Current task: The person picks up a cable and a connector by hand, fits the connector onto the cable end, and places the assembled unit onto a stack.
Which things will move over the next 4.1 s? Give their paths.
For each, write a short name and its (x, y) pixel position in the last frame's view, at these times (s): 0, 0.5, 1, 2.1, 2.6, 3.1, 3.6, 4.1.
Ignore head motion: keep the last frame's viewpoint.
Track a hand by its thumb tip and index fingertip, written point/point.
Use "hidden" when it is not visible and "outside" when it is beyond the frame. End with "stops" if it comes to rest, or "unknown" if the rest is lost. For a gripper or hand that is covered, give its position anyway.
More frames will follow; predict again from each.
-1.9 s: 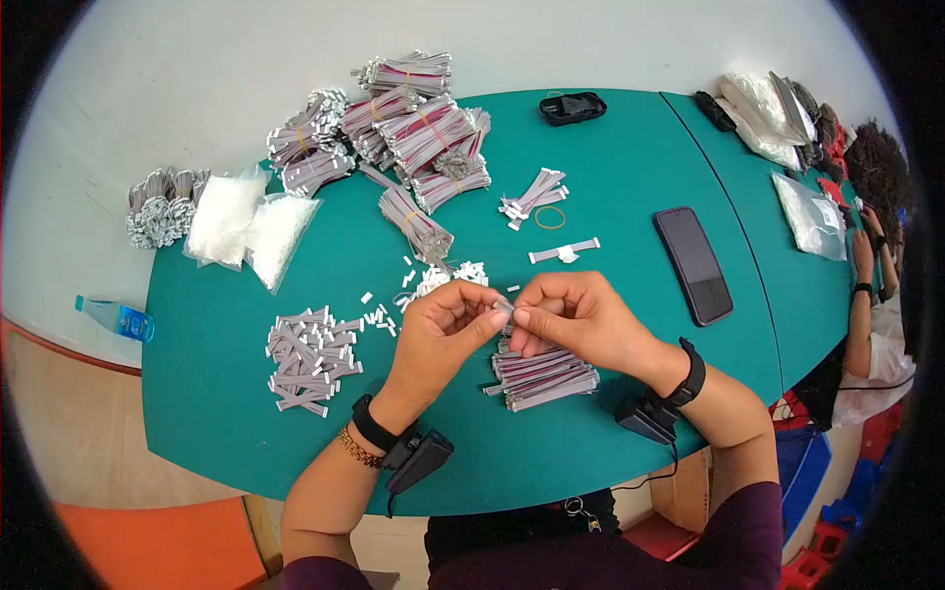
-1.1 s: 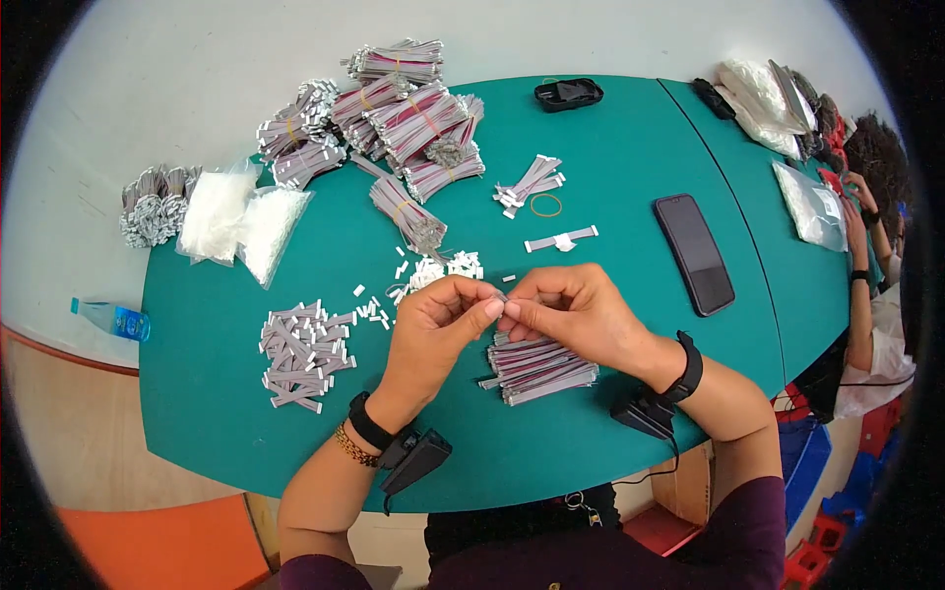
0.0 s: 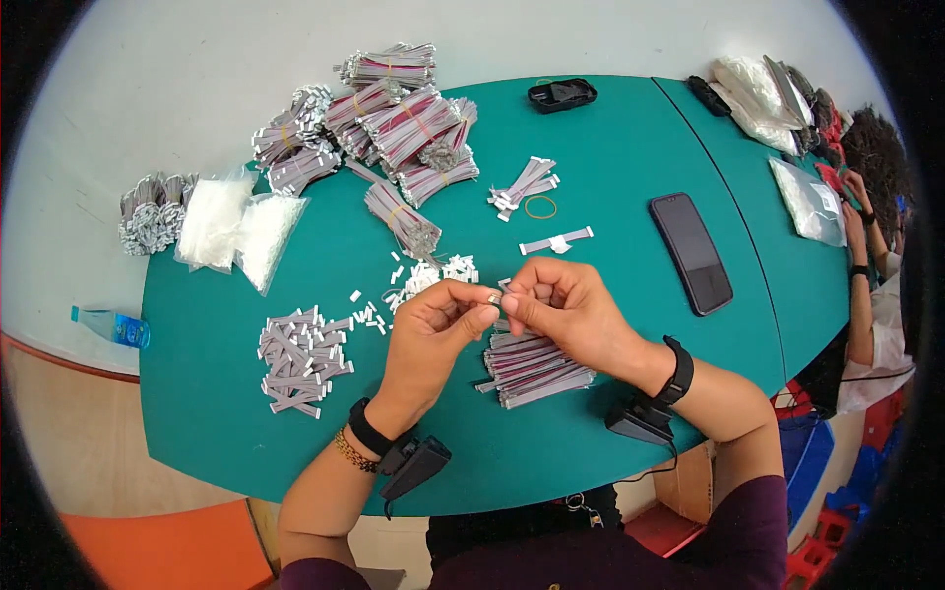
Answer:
right hand: (505, 302)/(512, 309) (501, 315)/(511, 317) (505, 309)/(517, 314) (509, 317)/(520, 323) stops

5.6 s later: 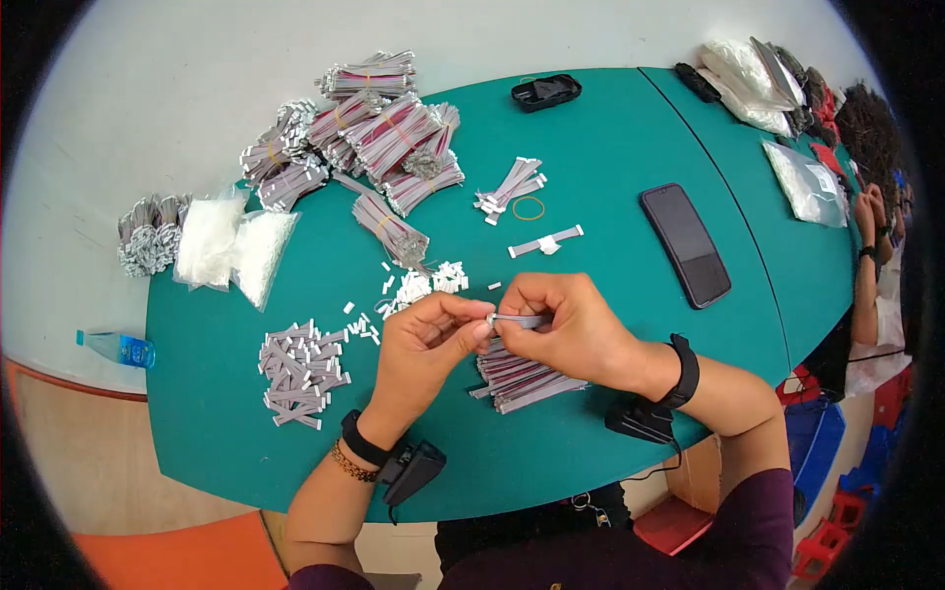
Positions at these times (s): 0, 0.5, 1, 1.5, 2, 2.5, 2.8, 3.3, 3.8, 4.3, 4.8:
grey ribbon cable: (518, 320) (513, 314) (510, 322) (492, 327) stops
left hand: (485, 326)/(485, 311) (483, 329)/(481, 307) (486, 335)/(479, 310) (479, 324)/(475, 306) (478, 322)/(473, 311) (478, 318)/(475, 308) stops
right hand: (502, 331)/(513, 332) (496, 323)/(506, 331) (493, 330)/(502, 337) (499, 309)/(502, 331) (495, 318)/(494, 330) (493, 318)/(491, 330) (494, 317)/(490, 327) (495, 318)/(491, 325) (495, 319)/(496, 321) (497, 312)/(500, 321) (494, 324)/(498, 333)

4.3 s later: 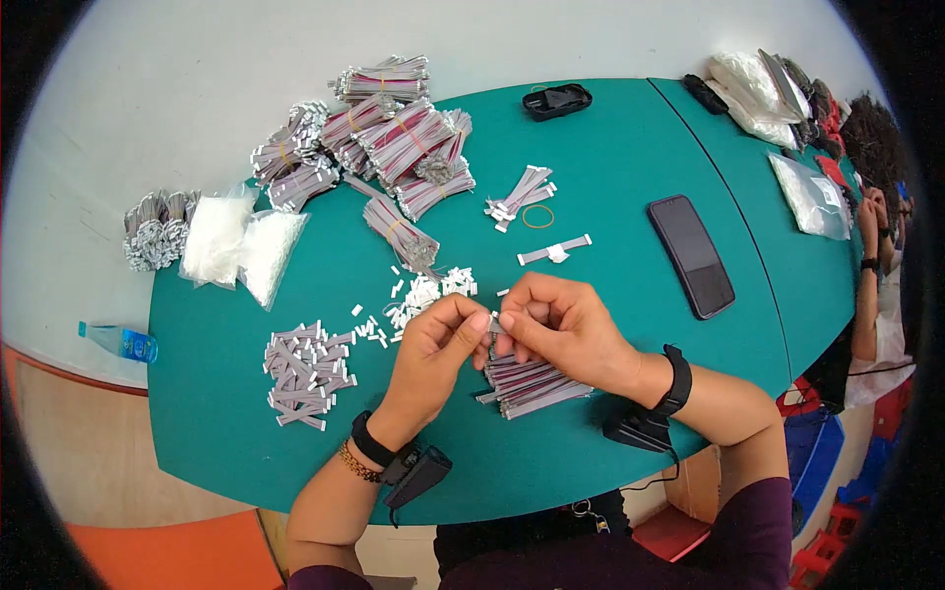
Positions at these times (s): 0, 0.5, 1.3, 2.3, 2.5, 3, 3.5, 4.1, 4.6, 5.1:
small white plastic connector: (495, 316) (489, 330) (490, 332) (491, 337) (494, 337) (493, 334) (494, 337) (495, 340) (495, 336) (490, 334)
left hand: (482, 318)/(489, 330) (482, 322)/(487, 335) (484, 324)/(486, 340) (483, 328)/(482, 346) (486, 328)/(483, 345) (491, 330)/(481, 343) (490, 330)/(479, 346) (493, 334)/(483, 351) (493, 333)/(484, 347) (486, 330)/(477, 344)
right hand: (506, 318)/(509, 328) (504, 331)/(507, 340) (504, 336)/(510, 342) (506, 344)/(516, 346) (507, 347)/(516, 345) (503, 341)/(514, 346) (509, 341)/(517, 342) (503, 348)/(510, 350) (502, 345)/(509, 349) (500, 341)/(507, 347)

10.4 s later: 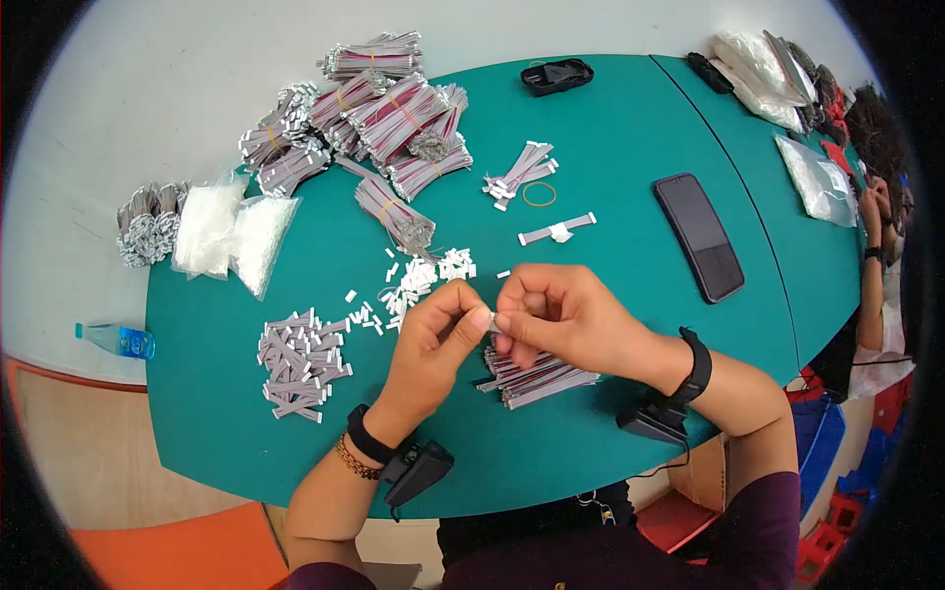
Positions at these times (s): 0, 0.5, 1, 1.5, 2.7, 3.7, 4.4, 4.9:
grey ribbon cable: (498, 326) (499, 327) (498, 327) (500, 329) (499, 326) (496, 314) (487, 238) (517, 269)
small white plastic connector: (493, 320) (493, 321) (492, 321) (497, 323) (493, 321) (486, 312) (457, 263) (524, 310)
left hand: (488, 314)/(480, 331) (489, 314)/(478, 331) (486, 315)/(482, 331) (494, 316)/(484, 331) (491, 316)/(479, 330) (483, 305)/(482, 317) (450, 266)/(453, 270) (488, 251)/(486, 229)
right hand: (503, 324)/(509, 332) (505, 326)/(513, 331) (506, 325)/(515, 332) (508, 325)/(518, 327) (504, 324)/(511, 333) (503, 325)/(517, 344) (520, 214)/(523, 228) (508, 236)/(503, 246)

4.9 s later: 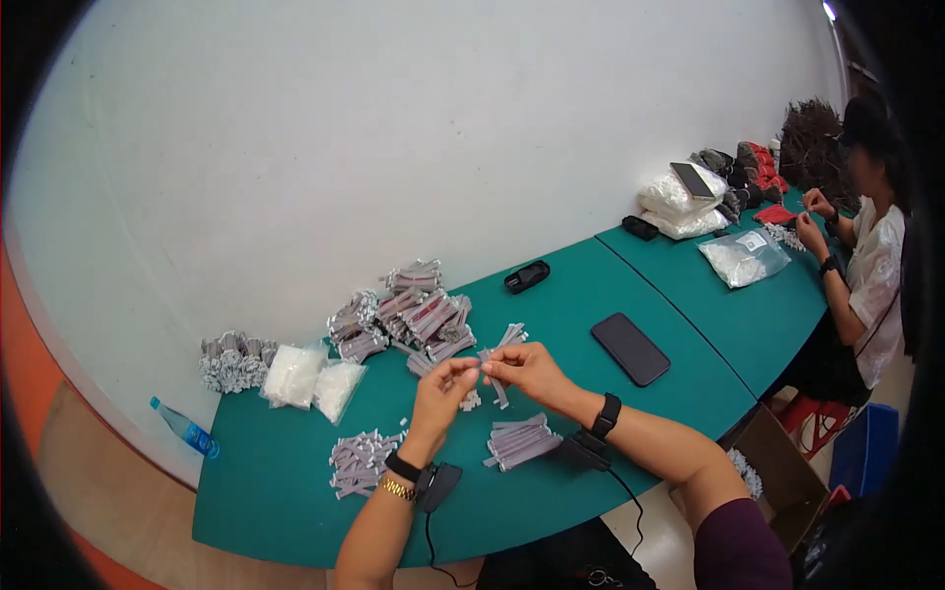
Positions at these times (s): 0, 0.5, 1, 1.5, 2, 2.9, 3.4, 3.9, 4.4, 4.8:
grey ribbon cable: (496, 383) (500, 400) (501, 409) (497, 414) (493, 406) (492, 401) (498, 381) (498, 380) (496, 383) (494, 387)
small white plastic connector: (503, 406) (507, 422) (512, 429) (508, 431) hidden hidden (492, 373) stops
left hand: (479, 374)/(479, 366) (482, 378)/(483, 379) (482, 395)/(484, 391) (480, 398)/(482, 398) (481, 400)/(481, 400) (478, 401)/(480, 400) (455, 404)/(454, 399) (466, 404)/(459, 399) (474, 392)/(472, 391) (478, 396)/(477, 394)
right hand: (487, 365)/(488, 373) (491, 383)/(490, 391) (493, 395)/(492, 404) (491, 403)/(491, 410) (488, 398)/(488, 404) (486, 398)/(491, 403) (495, 383)/(501, 385) stops

